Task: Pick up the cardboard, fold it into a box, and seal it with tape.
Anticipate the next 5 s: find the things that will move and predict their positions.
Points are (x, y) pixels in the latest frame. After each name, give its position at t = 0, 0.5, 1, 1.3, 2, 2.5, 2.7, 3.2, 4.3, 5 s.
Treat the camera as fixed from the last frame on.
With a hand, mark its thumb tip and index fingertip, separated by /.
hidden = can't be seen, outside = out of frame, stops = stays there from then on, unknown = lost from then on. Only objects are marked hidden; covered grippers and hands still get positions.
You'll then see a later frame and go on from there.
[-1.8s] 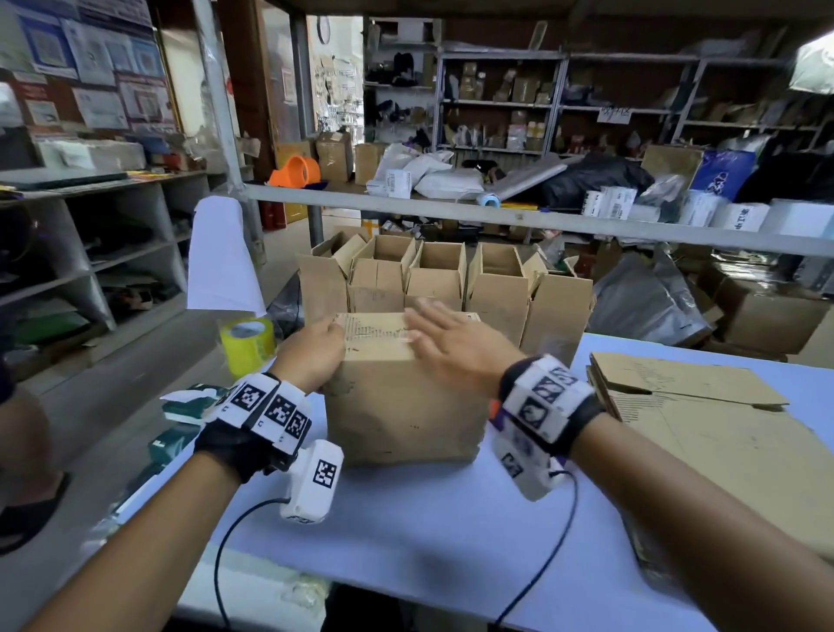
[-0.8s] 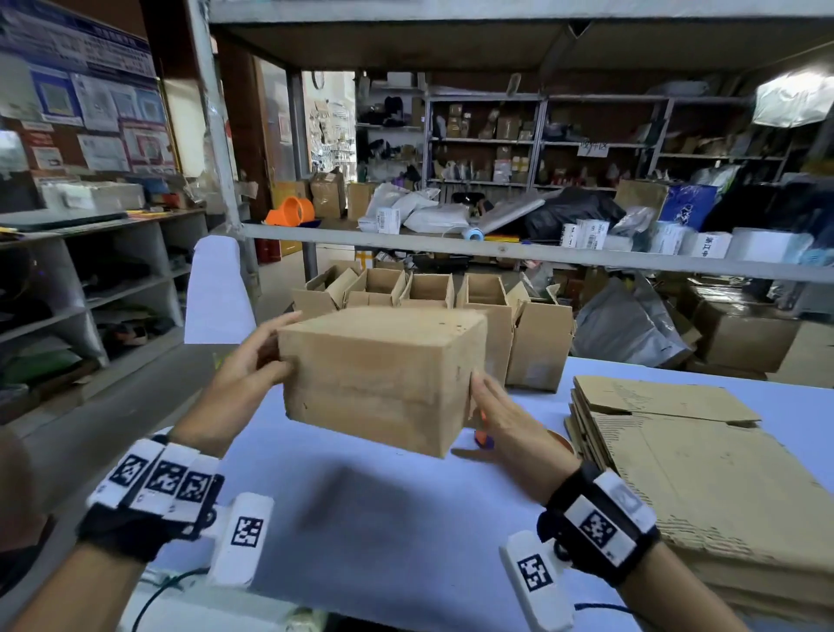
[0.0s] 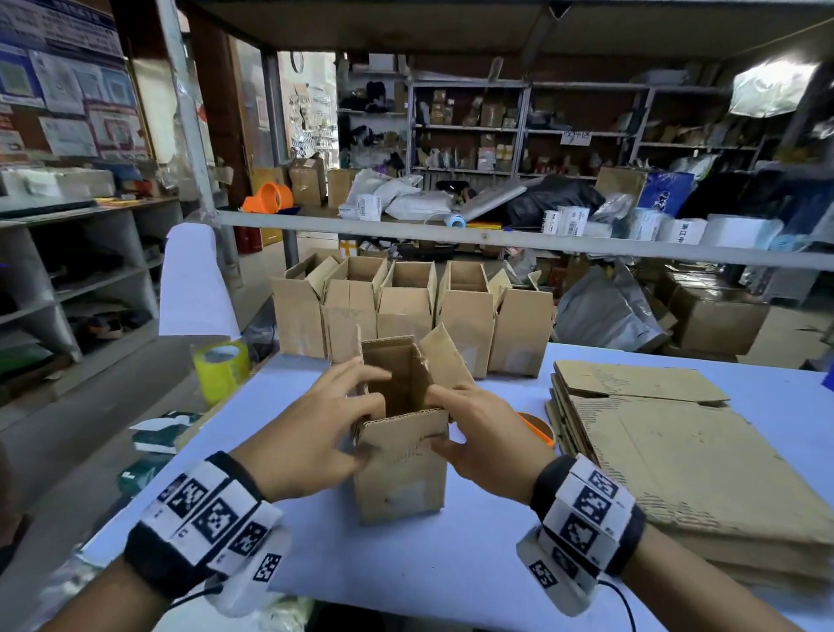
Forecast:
brown cardboard box: (401, 437) (552, 325) (640, 289) (619, 295) (589, 328) (592, 323) (585, 321) stops
brown cardboard box with white labels: (678, 443) (678, 443) (678, 443) (678, 443) (678, 443) (678, 443) (678, 443) (677, 440) (491, 212) (357, 389)
left hand: (378, 453)/(382, 433) (519, 270)/(520, 264) (614, 245)/(628, 243) (601, 261)/(604, 257) (577, 318)/(577, 323) (597, 309)/(595, 300) (607, 341)/(605, 337) (605, 425)/(608, 417) (398, 267)/(396, 234) (310, 367)/(307, 342)
right hand: (431, 436)/(433, 422) (607, 301)/(614, 258) (661, 290)/(684, 268) (646, 296)/(650, 279) (620, 336)/(616, 340) (623, 330)/(623, 291) (672, 340)/(688, 326) (734, 423)/(757, 435) (592, 234)/(587, 222) (407, 300)/(396, 297)

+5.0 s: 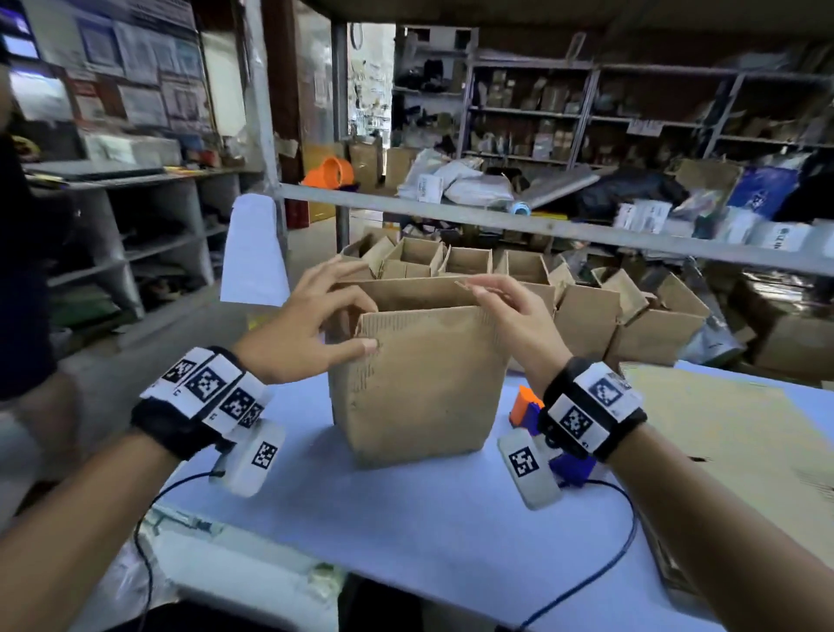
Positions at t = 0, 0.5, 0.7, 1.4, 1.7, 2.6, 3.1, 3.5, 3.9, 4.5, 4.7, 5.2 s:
orange and blue tape dispenser: (537, 420) (537, 420) (537, 420) (537, 420) (550, 436) (416, 280) (413, 284) (456, 287) (464, 277) (468, 255) (440, 265) (439, 283)
left hand: (375, 347)/(373, 321) (390, 316)/(382, 328) (383, 331)/(357, 278) (377, 328)/(393, 312) (373, 329)/(393, 314) (330, 259)/(382, 310) (360, 285)/(355, 301) (321, 304)/(318, 340) (359, 331)/(332, 326) (371, 326)/(335, 318) (370, 325)/(332, 322) (312, 327)/(327, 346)
right hand: (476, 288)/(465, 284) (469, 302)/(468, 317) (468, 331)/(497, 279) (526, 387)/(536, 381) (539, 428)/(541, 398) (403, 234)/(400, 262) (391, 241)/(405, 274) (436, 250)/(457, 280) (449, 229)/(452, 263) (455, 212)/(455, 245) (433, 221)/(426, 250) (430, 243)/(430, 271)

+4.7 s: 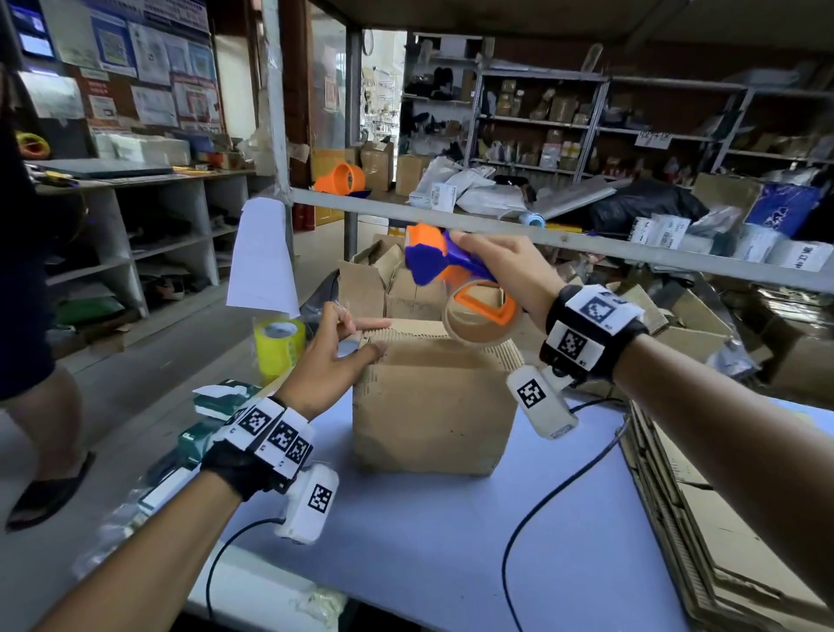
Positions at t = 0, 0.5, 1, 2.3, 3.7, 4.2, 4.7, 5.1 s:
orange and blue tape dispenser: (460, 279) (455, 298) (455, 303) (509, 317) (578, 382) (546, 425) (572, 440) (572, 440)
left hand: (384, 339)/(345, 334) (322, 337)/(337, 358) (355, 357)/(358, 382) (373, 324)/(376, 327) (375, 322)/(379, 327) (376, 321)/(382, 328) (403, 327)/(391, 325) (397, 330)/(397, 322)
right hand: (454, 233)/(445, 262) (450, 255)/(448, 285) (444, 259)/(446, 290) (473, 280)/(494, 298) (534, 359)/(579, 360) (561, 432)/(558, 415) (495, 327)/(498, 310) (517, 346)/(479, 348)

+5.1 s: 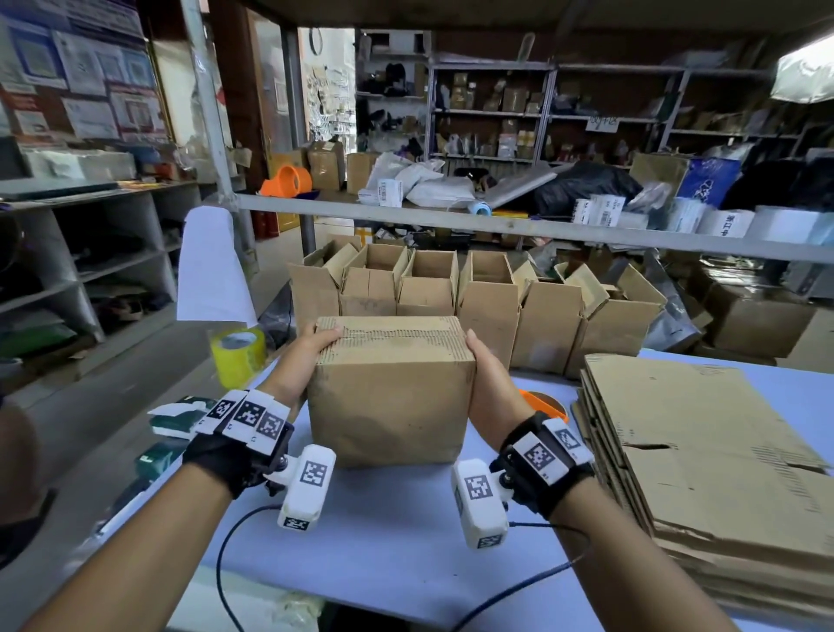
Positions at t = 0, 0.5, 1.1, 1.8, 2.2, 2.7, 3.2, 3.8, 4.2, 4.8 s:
brown cardboard box with white labels: (391, 390) (391, 381) (548, 288) outside (753, 302) (700, 295) (684, 317) stops
brown cardboard box: (710, 446) (710, 446) (710, 446) (710, 446) (710, 446) (710, 446) (710, 446) (710, 446) (725, 450) (771, 426)
left hand: (343, 328)/(344, 320) (332, 323)/(338, 325) (460, 322)/(437, 245) (822, 292)/(810, 188) (754, 302)/(734, 229) (679, 304)/(688, 286) (669, 317)/(653, 307) (673, 350)/(642, 331) (646, 441)/(655, 432) (689, 429)/(694, 377)
right hand: (462, 332)/(427, 338) (473, 337)/(443, 359) (580, 396)/(610, 287) outside (770, 321)/(776, 291) (716, 336)/(714, 314) (702, 350)/(698, 335) (787, 402)/(813, 395) (802, 462)/(818, 473) outside

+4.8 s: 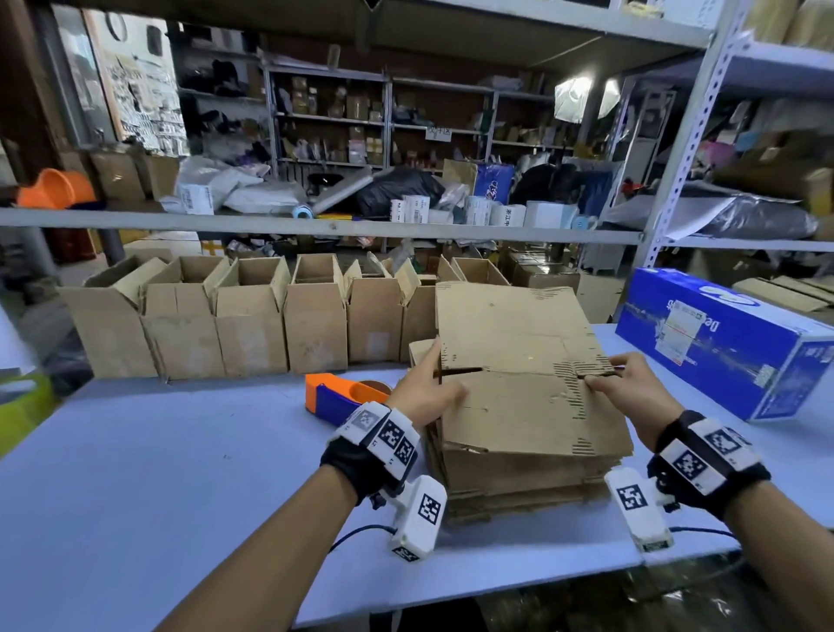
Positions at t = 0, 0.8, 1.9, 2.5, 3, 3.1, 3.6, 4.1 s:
brown cardboard box: (524, 369) (324, 247) (182, 449) (199, 444) (209, 444) (207, 445) (217, 443) (222, 445)
orange and blue tape dispenser: (344, 397) (344, 397) hidden hidden (362, 412) (361, 424) (345, 303) (214, 318)
left hand: (465, 384)/(468, 341) (202, 282)/(212, 191) (133, 407)/(92, 349) (130, 390)/(121, 341) (133, 394)/(156, 374) (133, 394)/(153, 374) (145, 393)/(165, 372) (97, 338)/(176, 363)
right hand: (585, 375)/(600, 368) (425, 220)/(484, 167) (287, 349)/(273, 359) (282, 368)/(271, 342) (324, 373)/(337, 374) (320, 407)/(341, 395) (350, 293)/(348, 290) (205, 270)/(204, 307)

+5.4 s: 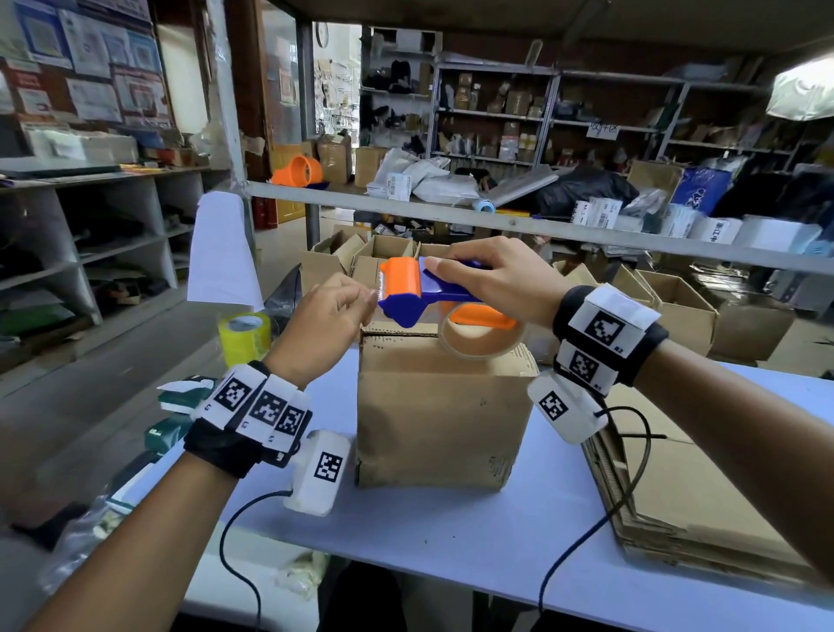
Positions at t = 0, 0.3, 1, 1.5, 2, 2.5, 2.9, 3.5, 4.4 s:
brown cardboard box: (443, 408) (443, 408) (440, 408) (440, 406) (440, 407) (441, 406) (445, 401) (445, 403) (462, 406)
orange and blue tape dispenser: (450, 300) (485, 292) (480, 299) (480, 305) (475, 305) (477, 304) (481, 300) (486, 303) (527, 317)
left hand: (372, 290)/(373, 318) (313, 296)/(324, 319) (361, 350)/(324, 348) (333, 352)/(346, 370) (355, 356)/(362, 383) (362, 327)/(380, 337) (376, 293)/(389, 321) (385, 314)/(392, 316) (399, 315)/(409, 315)
right hand: (430, 257)/(432, 281) (465, 247)/(479, 281) (467, 254)/(465, 286) (467, 263)/(477, 297) (460, 260)/(468, 296) (460, 256)/(464, 289) (464, 250)/(464, 279) (465, 256)/(476, 290) (496, 276)/(517, 299)

